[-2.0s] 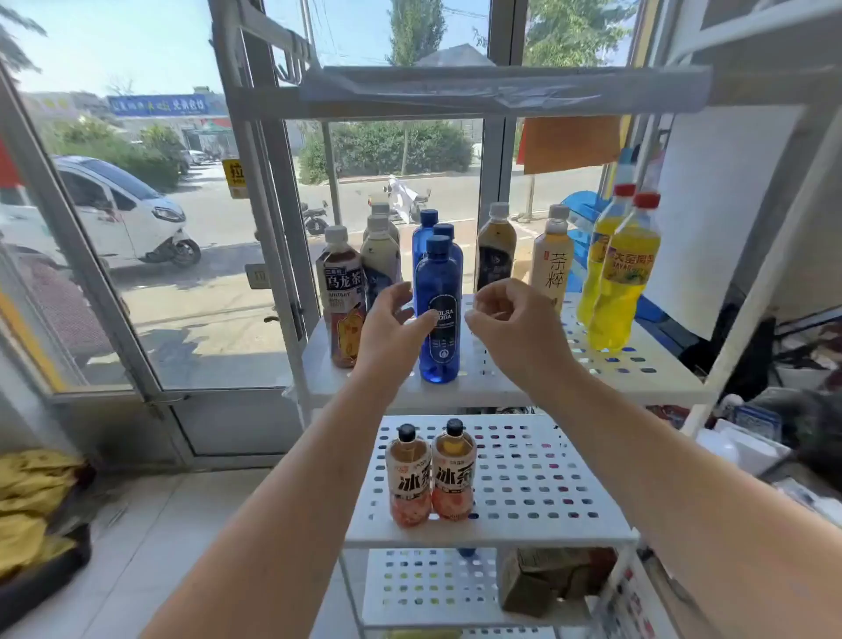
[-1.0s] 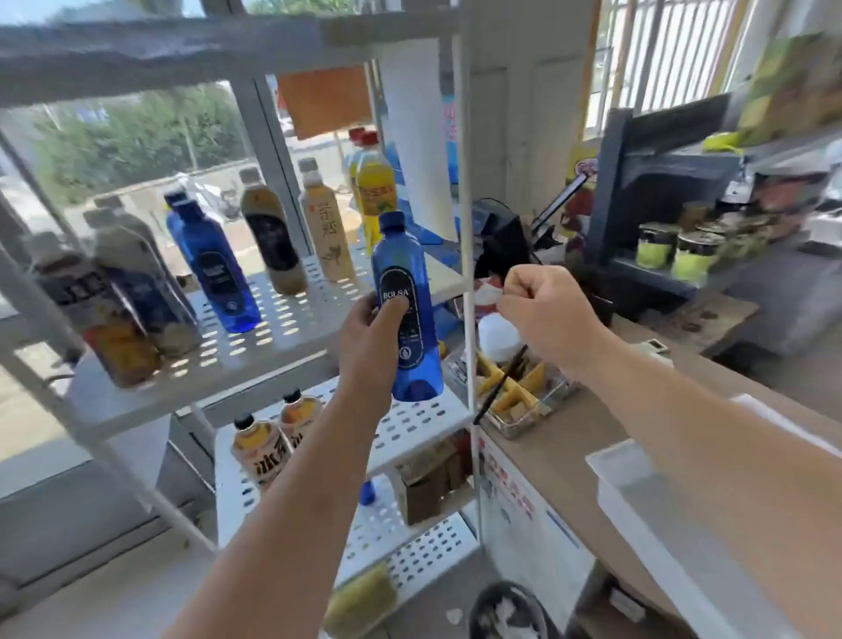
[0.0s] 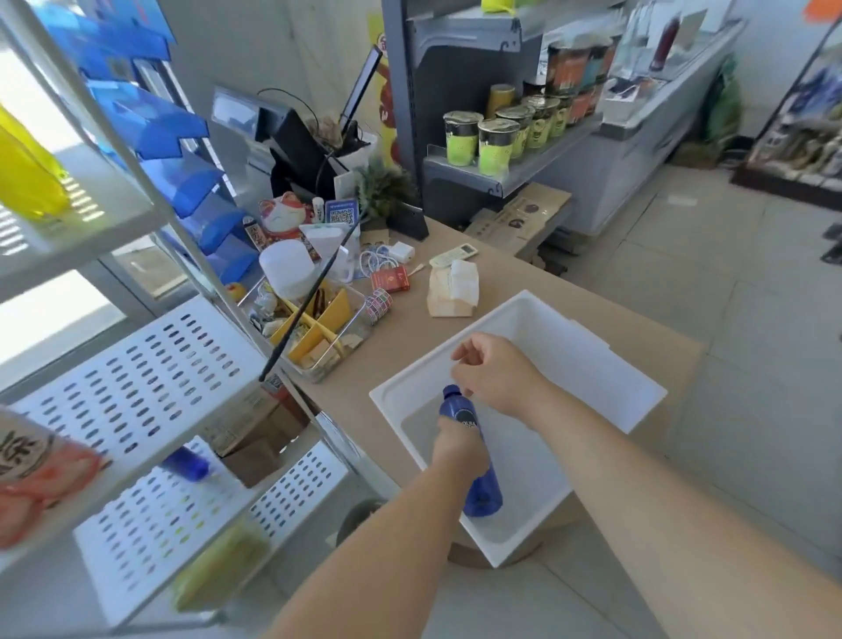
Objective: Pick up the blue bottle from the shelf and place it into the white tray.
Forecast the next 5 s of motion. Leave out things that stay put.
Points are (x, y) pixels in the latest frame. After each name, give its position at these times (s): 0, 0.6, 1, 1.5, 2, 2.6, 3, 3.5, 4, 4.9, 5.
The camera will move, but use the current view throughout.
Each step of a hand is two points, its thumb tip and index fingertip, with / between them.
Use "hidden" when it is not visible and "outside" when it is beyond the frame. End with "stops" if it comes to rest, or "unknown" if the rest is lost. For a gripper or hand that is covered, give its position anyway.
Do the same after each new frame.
blue soda bottle: (470, 452) (489, 452) stops
blue soda bottle: outside outside outside outside outside outside outside (372, 401) (464, 463) (442, 472) (442, 472)
blue soda bottle: outside outside outside outside outside outside outside (459, 401) (518, 402) (443, 434) (434, 462)
left hand: (450, 420)/(432, 417) (73, 372)/(83, 355) outside outside outside outside outside (393, 373)/(373, 380) (466, 430)/(463, 430) (325, 430)/(332, 415) (304, 422)/(311, 405)
right hand: (458, 370)/(453, 362) (93, 265)/(94, 269) outside outside outside outside outside (435, 273)/(437, 270) (485, 321)/(487, 329) (401, 393)/(418, 408) (364, 368)/(373, 384)

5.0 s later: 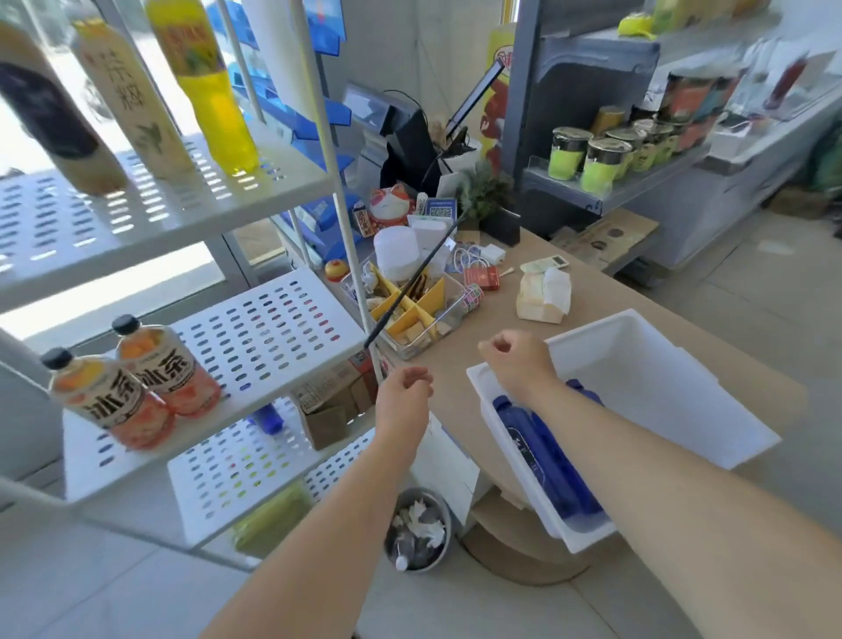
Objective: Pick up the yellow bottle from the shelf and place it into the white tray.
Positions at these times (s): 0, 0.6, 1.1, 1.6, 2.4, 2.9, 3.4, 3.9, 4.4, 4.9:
yellow bottle with red cap: (204, 79) (204, 79) (204, 79) (202, 66) (241, 99) (510, 237) (636, 328) (597, 397) (620, 454) (620, 454)
yellow bottle with red cap: (141, 16) (141, 16) (141, 16) (146, 33) (151, 55) (438, 216) (560, 429) (582, 461) stops
left hand: (422, 383)/(430, 369) (94, 181)/(93, 165) outside outside outside (428, 88)/(427, 74) (531, 342)/(538, 360) (518, 350)/(523, 339) (485, 340)/(493, 324) (252, 221)/(260, 201)
right hand: (482, 345)/(488, 361) (94, 134)/(106, 148) (131, 58)/(207, 22) (178, 89)/(221, 74) (214, 141)/(245, 105) (482, 274)/(503, 237) (617, 351)/(622, 322) (580, 407)/(590, 395) (530, 337)/(537, 341) (250, 204)/(262, 215)

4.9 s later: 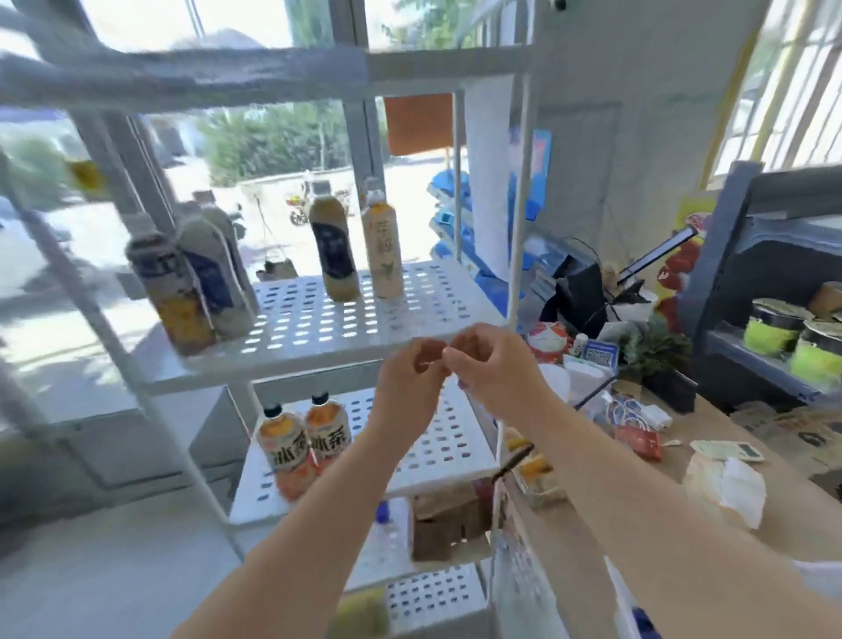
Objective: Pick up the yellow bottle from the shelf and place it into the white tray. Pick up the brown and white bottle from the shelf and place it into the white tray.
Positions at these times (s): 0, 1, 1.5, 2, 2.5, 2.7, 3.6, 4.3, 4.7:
milk tea bottle with dark label: (333, 244) (331, 240) (345, 245) (513, 390) outside outside outside stops
tea bottle with white label: (382, 241) (372, 230) (383, 248) (572, 418) outside outside outside stops
brown and white oolong tea bottle: (168, 290) (168, 290) (168, 290) (168, 290) (168, 290) (168, 290) (168, 290) (168, 290) (158, 269)
left hand: (444, 364)/(456, 352) (335, 252)/(322, 244) (349, 255)/(336, 246) (525, 402)/(515, 403) outside outside (522, 396)/(531, 390) (174, 300)/(157, 276) (182, 286)/(146, 268)
right hand: (449, 354)/(454, 363) (363, 255)/(389, 241) (379, 267)/(397, 254) (552, 435)/(578, 413) outside/(813, 608) outside/(808, 625) (511, 387)/(517, 370) (211, 284)/(216, 272) (194, 294)/(217, 266)

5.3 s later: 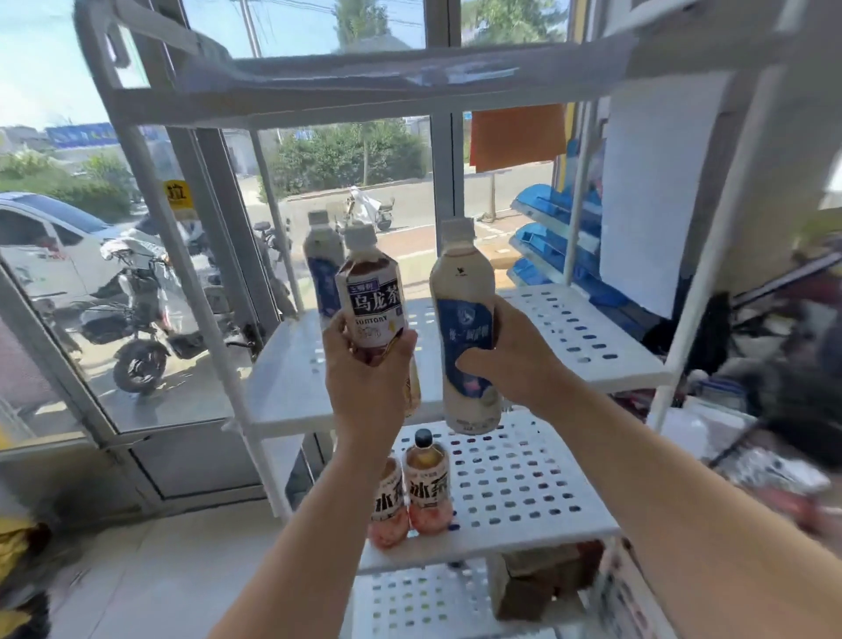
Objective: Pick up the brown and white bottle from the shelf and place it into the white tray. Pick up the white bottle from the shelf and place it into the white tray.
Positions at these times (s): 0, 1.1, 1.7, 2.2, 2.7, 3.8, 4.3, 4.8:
brown and white oolong tea bottle: (375, 310) outside outside outside stops
white bottle with blue label: (466, 329) outside outside stops
white bottle with blue label: (324, 267) (324, 267) (324, 267) (324, 267) (324, 267) (358, 270) (649, 392) outside
left hand: (409, 336)/(361, 312) outside outside outside (515, 396)/(526, 385) (370, 276)/(352, 272) (689, 413)/(650, 392) outside
right hand: (466, 363)/(458, 332) outside outside outside (552, 389)/(552, 392) (425, 327)/(421, 332) (721, 442)/(741, 475) outside

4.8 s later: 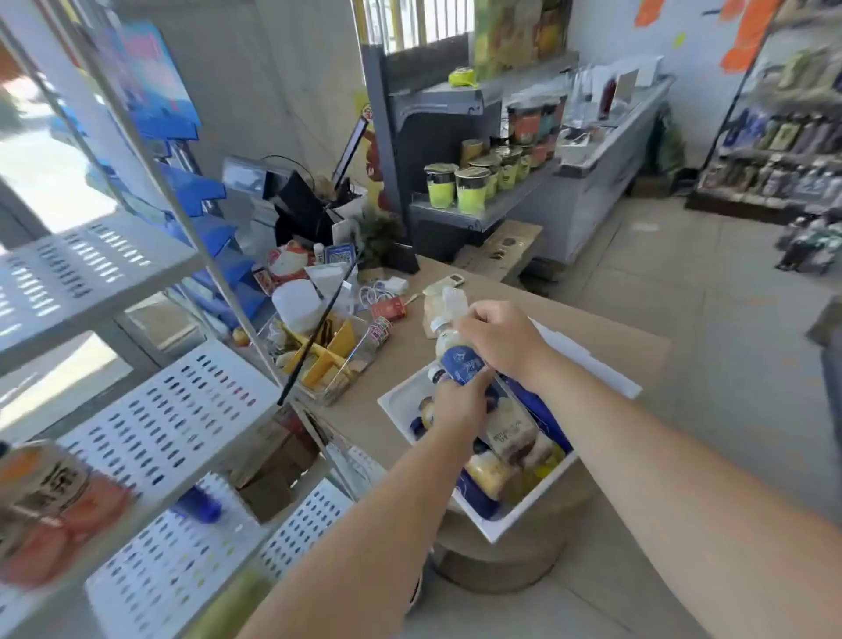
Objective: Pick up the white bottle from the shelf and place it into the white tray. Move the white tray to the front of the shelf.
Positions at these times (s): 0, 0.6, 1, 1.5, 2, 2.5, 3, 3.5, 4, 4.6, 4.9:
white bottle with blue label: (484, 391) (534, 405) stops
white plastic tray: (507, 422) (507, 422) (507, 422) (507, 422) (507, 422) (507, 422) (507, 422) (643, 329) outside outside outside
left hand: (489, 371)/(484, 389) (481, 377)/(472, 380) (479, 360)/(475, 351) (467, 348)/(464, 342) (456, 365)/(456, 361) (438, 431)/(414, 442) (444, 453)/(438, 448) (546, 305)/(551, 297) (789, 176)/(774, 178) (840, 77)/(839, 77) (835, 56)/outside
right hand: (458, 324)/(481, 337) (519, 342)/(536, 359) (500, 352)/(512, 365) (511, 333)/(521, 340) (517, 342)/(526, 345) (555, 351)/(554, 332) (582, 362)/(583, 361) (789, 315)/(793, 317) outside outside outside

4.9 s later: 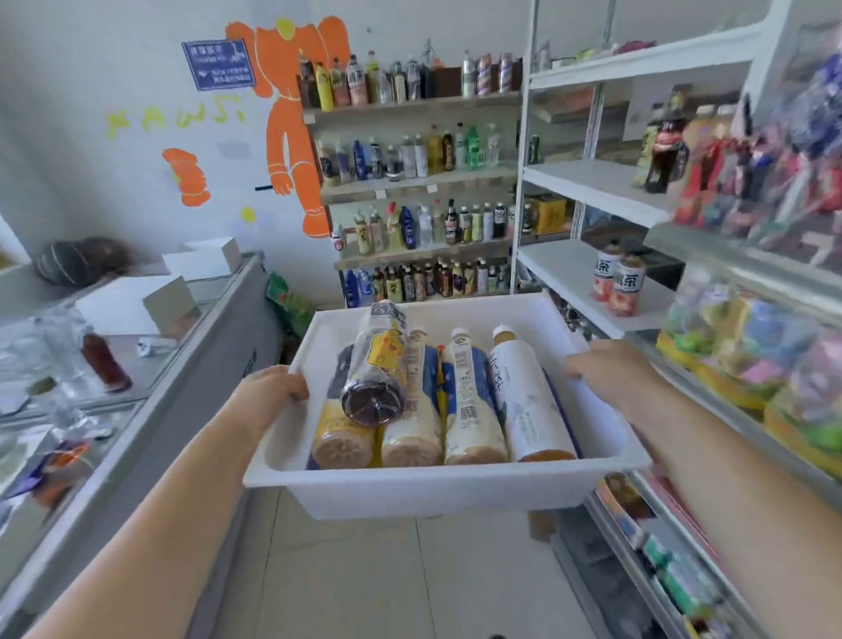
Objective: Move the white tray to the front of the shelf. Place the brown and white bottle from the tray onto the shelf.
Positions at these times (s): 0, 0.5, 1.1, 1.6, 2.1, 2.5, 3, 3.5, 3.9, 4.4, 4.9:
brown and white oolong tea bottle: (378, 365) (378, 365) (378, 365) (378, 365) (378, 365) (378, 365) (378, 365) (378, 365) (378, 365) (559, 227) (544, 217)
white bottle with blue label: (470, 399) (470, 399) (470, 399) (470, 399) (470, 399) (470, 399) (470, 399) (470, 399) (470, 399) (565, 245) (560, 244)
white plastic tray: (442, 406) (400, 270) (393, 222) (431, 208) (477, 214) (508, 229) (548, 238) (556, 247) stops
left hand: (306, 398)/(311, 388) (325, 262)/(331, 255) (348, 209)/(348, 205) (396, 197)/(399, 194) (457, 201)/(461, 200) (493, 214)/(499, 213) (536, 223)/(536, 223) (543, 232)/(545, 235) (546, 227)/(550, 225) (559, 229)/(559, 232) (546, 216)/(544, 223)
right hand: (567, 374)/(586, 375) (455, 243)/(457, 243) (430, 208)/(430, 209) (466, 201)/(464, 197) (499, 208)/(498, 206) (530, 229)/(529, 228) (566, 240)/(571, 241) (574, 251)/(578, 253) (576, 244)/(582, 253) (552, 247)/(571, 246) (553, 241)/(565, 247)

